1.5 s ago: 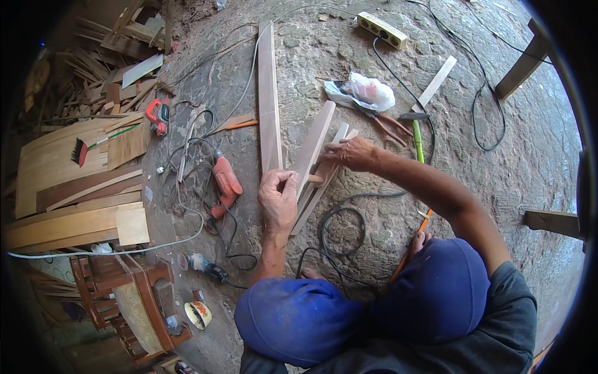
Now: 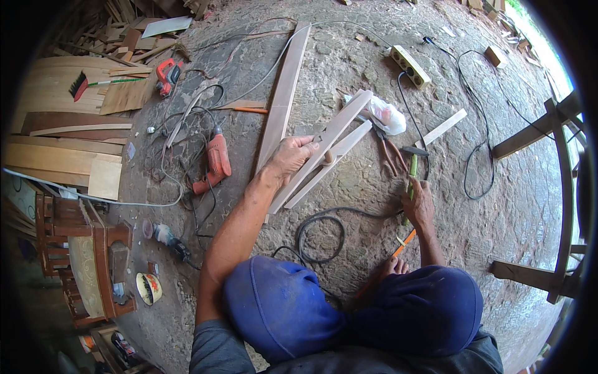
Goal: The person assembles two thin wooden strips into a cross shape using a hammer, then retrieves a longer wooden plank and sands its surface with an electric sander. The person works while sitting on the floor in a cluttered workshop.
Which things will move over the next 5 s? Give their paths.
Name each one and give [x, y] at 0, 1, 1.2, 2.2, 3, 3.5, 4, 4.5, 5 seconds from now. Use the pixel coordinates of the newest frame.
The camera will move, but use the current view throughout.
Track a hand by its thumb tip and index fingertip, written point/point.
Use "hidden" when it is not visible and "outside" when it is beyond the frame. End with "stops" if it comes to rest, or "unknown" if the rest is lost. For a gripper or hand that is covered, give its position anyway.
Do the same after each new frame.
green-handled hammer: [412, 174] [351, 140] [349, 141] [345, 144] [343, 142] [344, 144] [345, 134] [340, 143] [342, 144]
right hand: [405, 193]/[411, 176] [377, 173]/[362, 136] [375, 172]/[358, 136] [376, 172]/[355, 134] [373, 172]/[353, 138] [375, 173]/[354, 136] stops

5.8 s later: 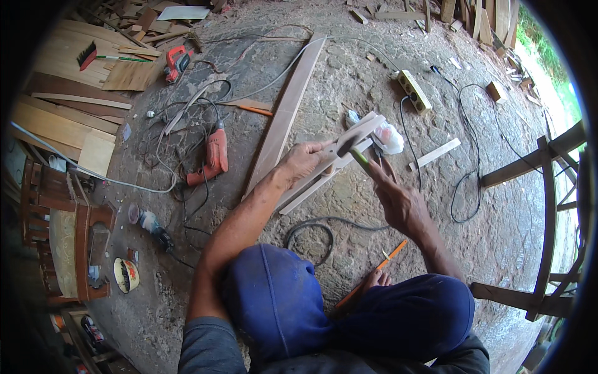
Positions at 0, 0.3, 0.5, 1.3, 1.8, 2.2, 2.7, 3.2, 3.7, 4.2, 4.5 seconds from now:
wooden slat frame with dowel: [329, 165] [319, 162] [322, 156] [245, 41] [236, 46] [228, 47] [241, 43] [256, 38] [257, 46] [253, 50] [255, 54]
green-handled hammer: [363, 162] [390, 227] [393, 235] stops
left hand: [328, 157]/[334, 149] [311, 148]/[320, 143] [317, 140]/[328, 137] [211, 59]/[205, 57] [204, 61]/[199, 58] [189, 59]/[189, 57] [197, 52]/[193, 51] [198, 48]/[209, 48] [183, 45]/[209, 38] stops
right hand: [383, 195]/[376, 163] [386, 241]/[390, 218] [390, 195]/[402, 159] [283, 54]/[280, 58] [278, 73]/[295, 53] [274, 77]/[288, 54] [279, 77]/[296, 57] [302, 66]/[311, 48] [297, 68]/[300, 47] [303, 71]/[298, 59] [303, 75]/[298, 61]

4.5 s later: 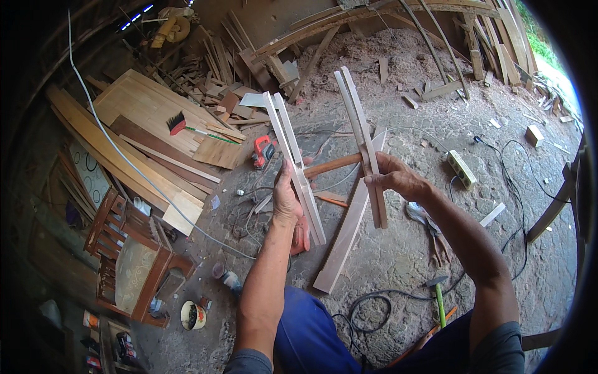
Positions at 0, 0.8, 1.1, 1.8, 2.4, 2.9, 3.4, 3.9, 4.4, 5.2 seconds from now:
wooden slat frame with dowel: [332, 165] [334, 166] [335, 167] [331, 174] [338, 199] [348, 202] [347, 206] [344, 219] [325, 211] [331, 170]
left hand: [283, 159]/[299, 151] [285, 161]/[301, 153] [286, 160]/[302, 153] [299, 165]/[300, 159] [322, 173]/[326, 167] [336, 170]/[343, 168] [335, 171]/[341, 167] [334, 167]/[341, 161] [315, 160]/[332, 156] [258, 169]/[297, 159]
right hand: [364, 182]/[361, 169] [366, 183]/[365, 172] [367, 182]/[366, 172] [360, 151]/[352, 160] [354, 173]/[341, 186] [357, 142]/[351, 150] [337, 175]/[333, 178] [321, 195]/[322, 187] [325, 181]/[324, 164] [363, 166]/[367, 176]

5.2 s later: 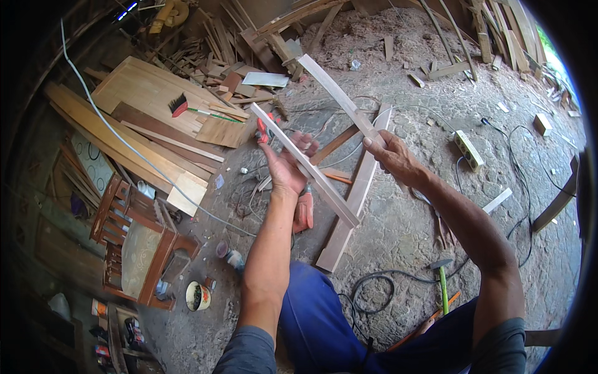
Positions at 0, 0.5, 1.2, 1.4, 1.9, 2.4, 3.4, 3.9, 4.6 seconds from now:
wooden slat frame with dowel: [334, 145] [340, 150] [338, 148] [340, 146] [340, 143] [344, 142] [374, 166] [382, 225] [401, 234]
left hand: [258, 145]/[298, 134] [290, 132]/[301, 138] [281, 134]/[299, 134] [294, 132]/[311, 143] [291, 127]/[306, 141] [294, 125]/[308, 138] [343, 149]/[353, 155] [373, 209]/[375, 216] [397, 227]/[401, 228]
right hand: [366, 141]/[370, 152] [376, 143]/[377, 162] [370, 143]/[372, 155] [374, 141]/[376, 151] [374, 138]/[381, 149] [376, 138]/[381, 150] [388, 193]/[392, 193] [440, 283]/[448, 260] [445, 276]/[453, 262]

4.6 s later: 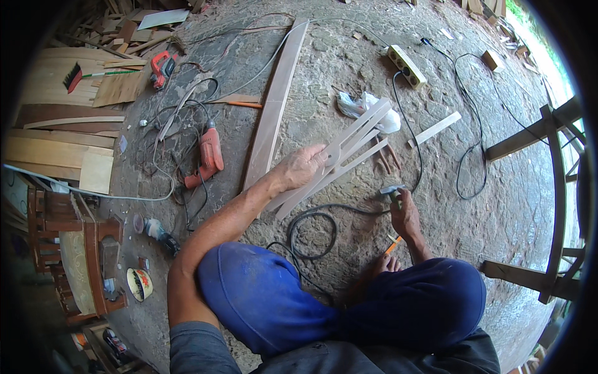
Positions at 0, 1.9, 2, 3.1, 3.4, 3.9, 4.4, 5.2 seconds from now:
green-handled hammer: [400, 206] [348, 170] [347, 170] [424, 152] [435, 143] [358, 164] [353, 162] [357, 157]
left hand: [327, 154]/[332, 154] [332, 164]/[333, 167] [331, 164]/[332, 168] [323, 163]/[326, 156] [329, 162]/[334, 157] [327, 160]/[332, 160] stops
right hand: [393, 204]/[399, 188] [378, 187]/[351, 156] [376, 187]/[350, 156] [416, 157]/[422, 157] [427, 147]/[430, 146] [382, 187]/[362, 153] [381, 179]/[359, 148] [378, 182]/[365, 149]

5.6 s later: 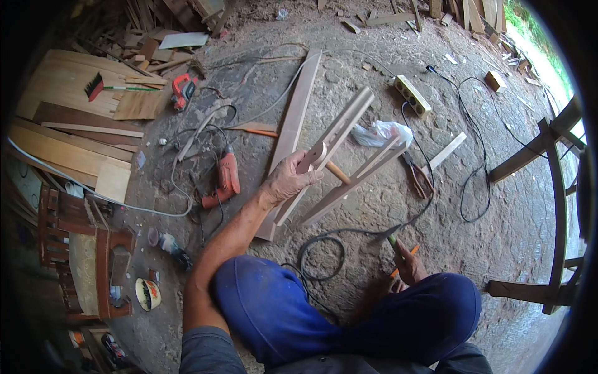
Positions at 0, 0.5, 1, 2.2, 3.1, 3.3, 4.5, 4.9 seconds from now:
wooden slat frame with dowel: [335, 169] [293, 61] [235, 97] [248, 100] [254, 98] [256, 87] [339, 151] [381, 169]
left hand: [322, 176]/[320, 158] [239, 71]/[251, 69] [184, 81]/[204, 108] [176, 88]/[215, 98] [179, 92]/[222, 89] [195, 86]/[231, 98] [315, 179]/[306, 173] [355, 251]/[355, 197]
right hand: [394, 258]/[398, 237] [330, 67]/[332, 52] [257, 86]/[276, 73] [281, 84]/[289, 76] [285, 69]/[291, 68] [290, 73]/[298, 53] [366, 153]/[368, 155] [401, 167]/[401, 165]

